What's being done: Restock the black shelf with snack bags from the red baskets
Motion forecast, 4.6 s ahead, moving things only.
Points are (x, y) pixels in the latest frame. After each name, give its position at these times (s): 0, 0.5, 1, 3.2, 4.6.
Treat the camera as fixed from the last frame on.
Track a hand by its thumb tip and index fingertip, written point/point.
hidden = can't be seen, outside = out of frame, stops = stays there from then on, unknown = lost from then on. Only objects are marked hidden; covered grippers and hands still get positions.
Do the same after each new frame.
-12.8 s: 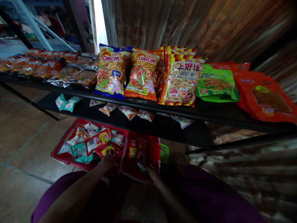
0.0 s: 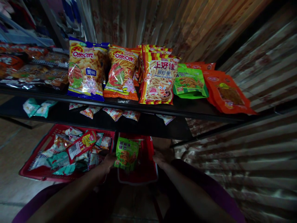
green rice cracker pouch: hidden (137, 157) (134, 154) (135, 154) (134, 145)

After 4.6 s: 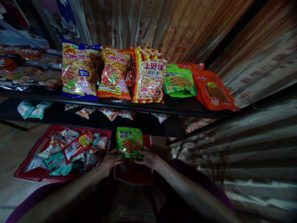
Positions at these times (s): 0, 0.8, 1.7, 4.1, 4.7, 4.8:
green rice cracker pouch: (129, 142) (130, 143) (126, 151) (128, 144) (133, 144) (134, 143)
left hand: (124, 152)/(123, 149) (130, 153)/(126, 144) (118, 151)/(119, 149) unknown
right hand: (139, 151)/(138, 144) (139, 148)/(136, 147) (137, 144)/(135, 142) (132, 155)/(132, 143) (140, 146)/(135, 147) (141, 144)/(137, 145)

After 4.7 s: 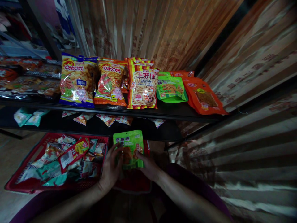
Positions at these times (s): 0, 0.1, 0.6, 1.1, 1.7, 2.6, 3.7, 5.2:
green rice cracker pouch: (129, 149) (130, 148) (125, 147) (125, 150) (131, 153) (197, 95) (187, 92) (186, 97)
left hand: (121, 156)/(122, 149) (115, 150)/(114, 144) (116, 150)/(119, 148) (117, 153)/(119, 151) (121, 157)/(121, 161) (177, 105)/(176, 100) (176, 101)/(167, 91) (175, 102)/(174, 105)
right hand: (136, 151)/(131, 152) (137, 149)/(133, 150) (135, 152)/(133, 149) (136, 150)/(133, 152) (137, 154)/(135, 153) (208, 103)/(196, 106) (198, 99)/(192, 102) (186, 81)/(186, 80)

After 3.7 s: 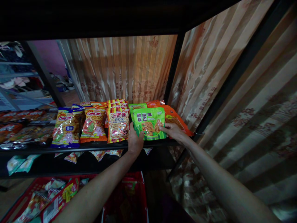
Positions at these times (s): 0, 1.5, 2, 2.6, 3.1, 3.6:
green rice cracker pouch: (150, 123) (152, 127) (147, 119) stops
left hand: (142, 132)/(136, 124) (141, 133)/(140, 136) (138, 126)/(139, 128) (139, 126)/(138, 121) (141, 130)/(137, 119) (140, 129)/(135, 118)
right hand: (157, 128)/(157, 130) (153, 112)/(152, 111) (152, 109)/(153, 107) (154, 108)/(154, 109) (157, 111)/(156, 111) (157, 113)/(158, 112)

